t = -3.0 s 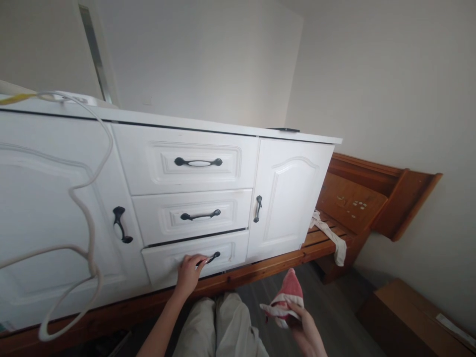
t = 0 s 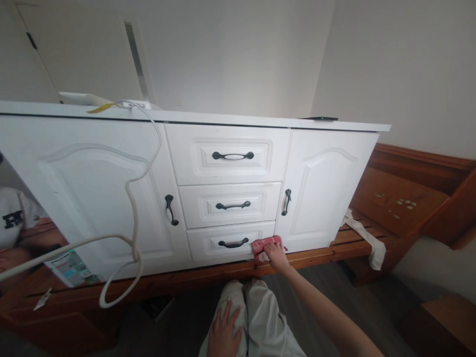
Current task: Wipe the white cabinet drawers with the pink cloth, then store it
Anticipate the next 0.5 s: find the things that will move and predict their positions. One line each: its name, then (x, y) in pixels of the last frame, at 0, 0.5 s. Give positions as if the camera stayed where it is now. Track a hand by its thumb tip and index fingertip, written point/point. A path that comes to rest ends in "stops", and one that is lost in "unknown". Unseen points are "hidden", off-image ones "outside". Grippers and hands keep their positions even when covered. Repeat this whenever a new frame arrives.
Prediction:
pink and white cloth: (266, 247) (266, 212)
right hand: (271, 256)/(264, 253) (266, 222)/(264, 219)

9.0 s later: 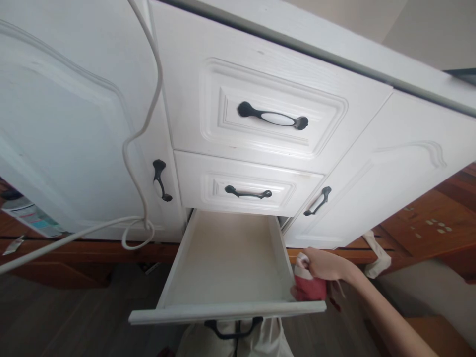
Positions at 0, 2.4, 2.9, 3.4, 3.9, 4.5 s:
pink and white cloth: (308, 282) (267, 222) (212, 241) (283, 216) (274, 211) (272, 211)
right hand: (316, 271)/(305, 274) (260, 228)/(261, 223) (216, 250)/(213, 244) (285, 228)/(279, 224) (278, 216)/(272, 209) (277, 214)/(274, 207)

